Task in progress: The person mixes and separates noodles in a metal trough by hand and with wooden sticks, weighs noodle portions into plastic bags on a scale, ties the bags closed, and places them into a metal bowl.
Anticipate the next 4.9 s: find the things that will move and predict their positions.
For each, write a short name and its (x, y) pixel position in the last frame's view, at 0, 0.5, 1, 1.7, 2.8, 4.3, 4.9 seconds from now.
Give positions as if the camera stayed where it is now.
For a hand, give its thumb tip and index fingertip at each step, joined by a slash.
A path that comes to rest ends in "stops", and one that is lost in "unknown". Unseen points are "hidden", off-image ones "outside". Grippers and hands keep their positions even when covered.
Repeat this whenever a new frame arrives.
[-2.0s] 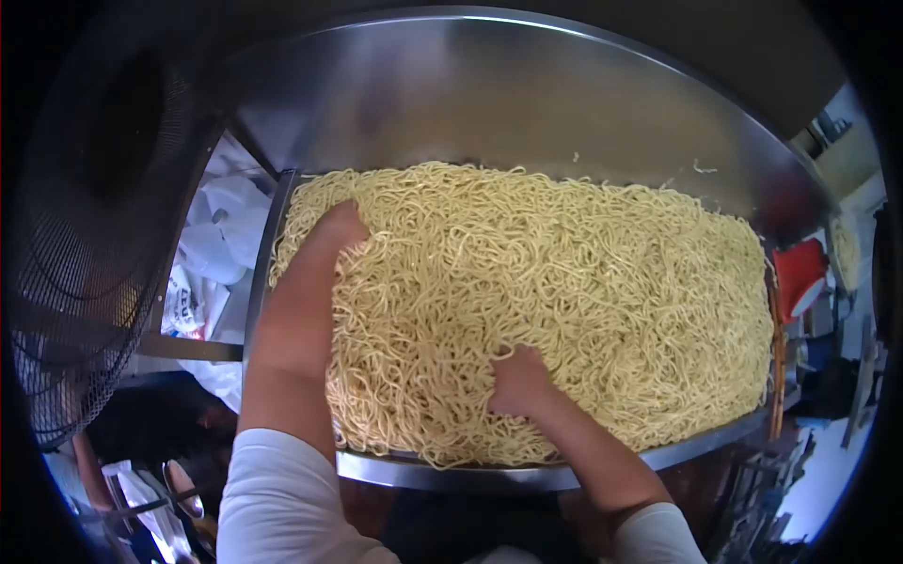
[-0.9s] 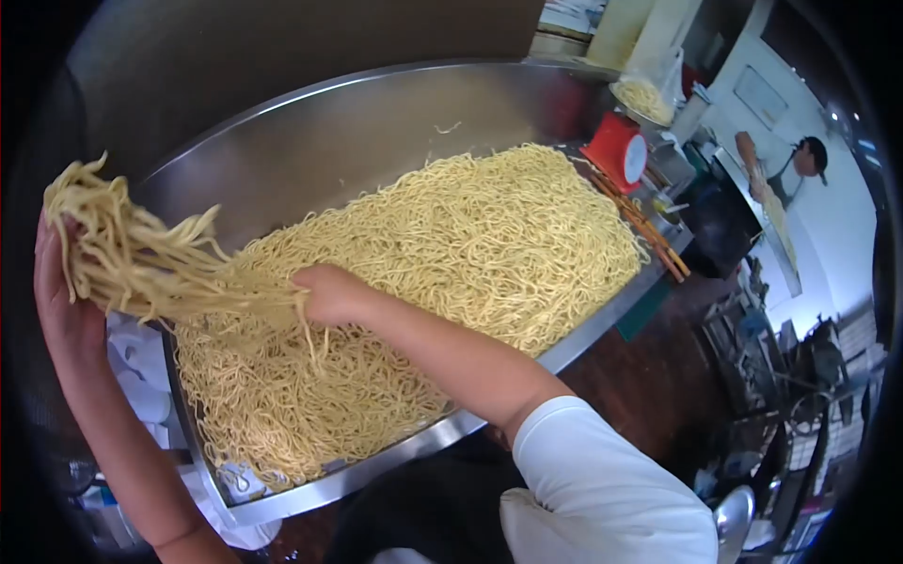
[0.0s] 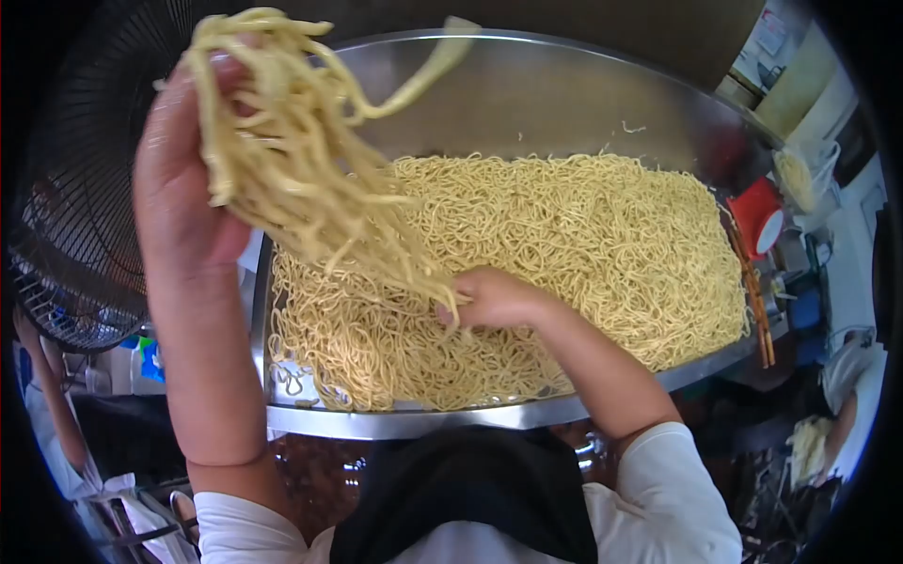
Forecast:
handful of yellow noodles: (296, 148) (404, 143) (464, 251) (335, 280) (371, 270) (652, 206) (757, 256)
left hand: (182, 80)/(235, 34) (345, 64)/(380, 38) (462, 213)/(475, 199) (338, 326)/(343, 286) (298, 346)/(297, 345) (298, 223)/(301, 231) (336, 210)/(329, 211)
right hand: (453, 316)/(451, 305) (424, 294)/(416, 241) (445, 249)/(450, 208) (316, 256)/(328, 228) (346, 252)/(337, 236) (668, 186)/(656, 177) (760, 243)/(756, 233)

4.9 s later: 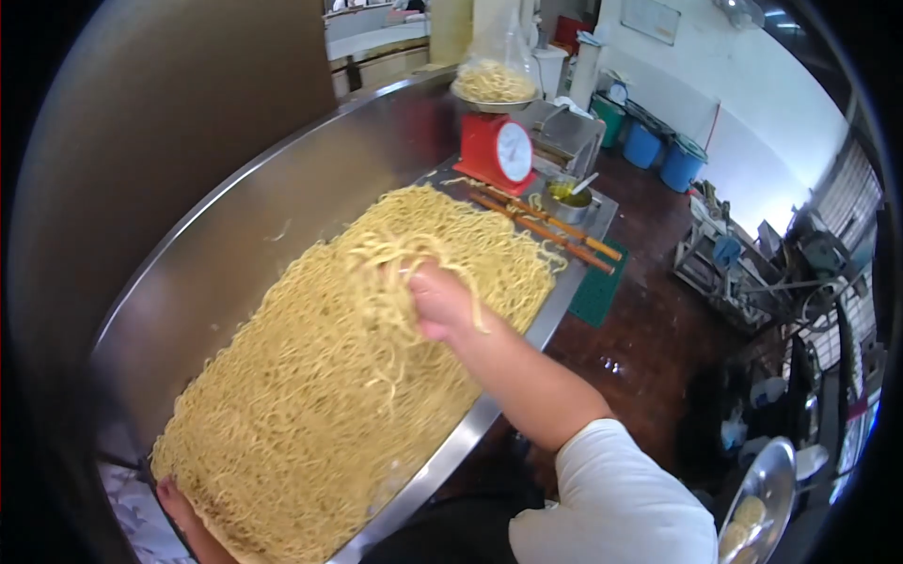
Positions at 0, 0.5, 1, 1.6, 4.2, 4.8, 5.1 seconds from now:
clear plastic bag of noodles: (495, 75) (495, 75) (495, 75) (505, 82) hidden (515, 78) (520, 72)
handful of yellow noodles: (392, 282) (436, 185) (491, 189) (537, 146) hidden hidden hidden
left hand: (167, 472)/(167, 473) (444, 285)/(421, 272) (478, 175)/(467, 173) (531, 38)/(511, 31) unknown
right hand: (379, 269)/(368, 262) (429, 174)/(415, 163) (500, 191)/(479, 174) (537, 144)/(519, 139) unknown

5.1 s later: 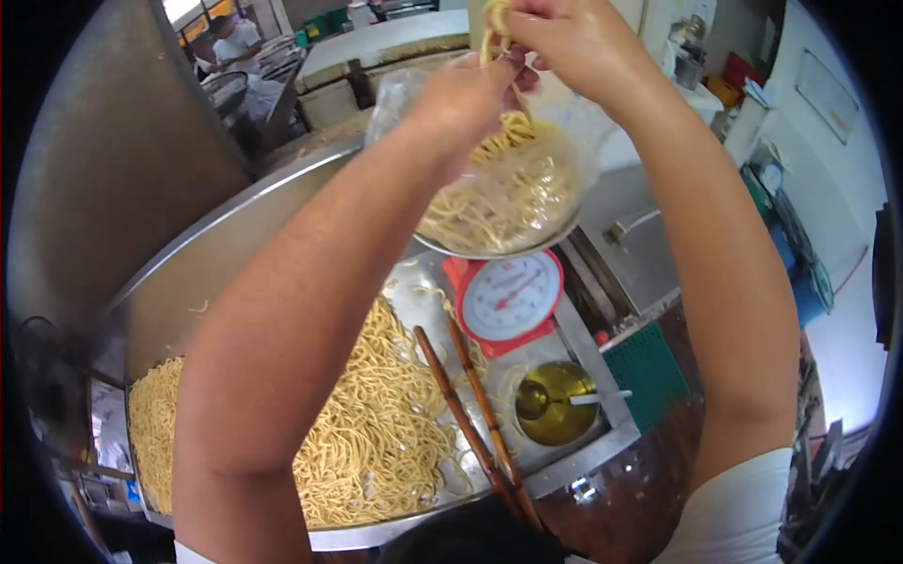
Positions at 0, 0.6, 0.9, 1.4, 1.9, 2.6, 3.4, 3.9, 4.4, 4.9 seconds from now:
clear plastic bag of noodles: (505, 183) (492, 187) (486, 189) (475, 191) (479, 161) (328, 501) (380, 494) (360, 500) (351, 498) (347, 501)

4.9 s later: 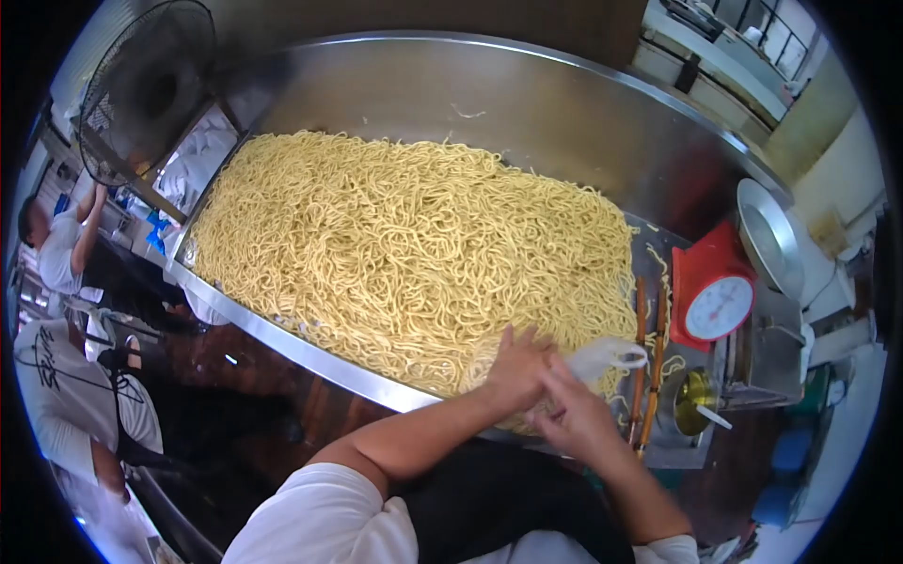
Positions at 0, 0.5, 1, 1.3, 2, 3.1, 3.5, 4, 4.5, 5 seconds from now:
clear plastic bag of noodles: (519, 384) (510, 386) (523, 386) (539, 385) (554, 386) (521, 379) (525, 379) (533, 380) (520, 376) (521, 383)
left hand: (546, 375)/(553, 345) (552, 379)/(559, 351) (552, 380)/(562, 353) (545, 388)/(535, 392) (543, 370)/(552, 361) (549, 384)/(547, 385) (546, 383)/(535, 392) (547, 377)/(542, 388) (536, 375)/(531, 364) (539, 383)/(550, 370)
right hand: (533, 414)/(540, 392) (546, 392)/(553, 358) (562, 390)/(564, 369) (529, 401)/(529, 414) (565, 363)/(553, 366) (547, 390)/(550, 382) (544, 389)/(549, 383) (545, 379)/(547, 389) (545, 380)/(538, 390) (546, 406)/(546, 419)

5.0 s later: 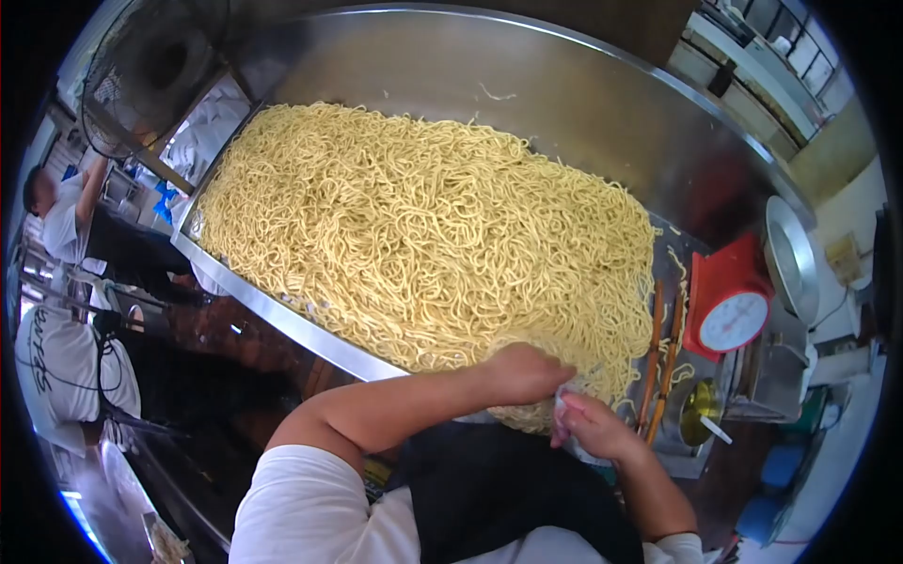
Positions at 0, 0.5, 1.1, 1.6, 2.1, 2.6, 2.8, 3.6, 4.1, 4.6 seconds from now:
clear plastic bag of noodles: (536, 384) (539, 388) (535, 384) (534, 383) (479, 499) outside outside outside hidden hidden
left hand: (555, 385)/(567, 372) (561, 385)/(553, 376) (567, 397)/(551, 390) (578, 384)/(562, 383) (456, 468)/(465, 481) outside outside (291, 504)/(282, 490) (150, 344)/(153, 327) (142, 224)/(146, 209)
right hand: (561, 411)/(559, 424) (598, 364)/(596, 377) (583, 380)/(578, 395) (604, 369)/(591, 378) (602, 352)/(596, 356) (500, 417)/(501, 418) (454, 451)/(456, 449) (477, 435)/(477, 430) (340, 383)/(347, 378) (293, 285)/(298, 284)

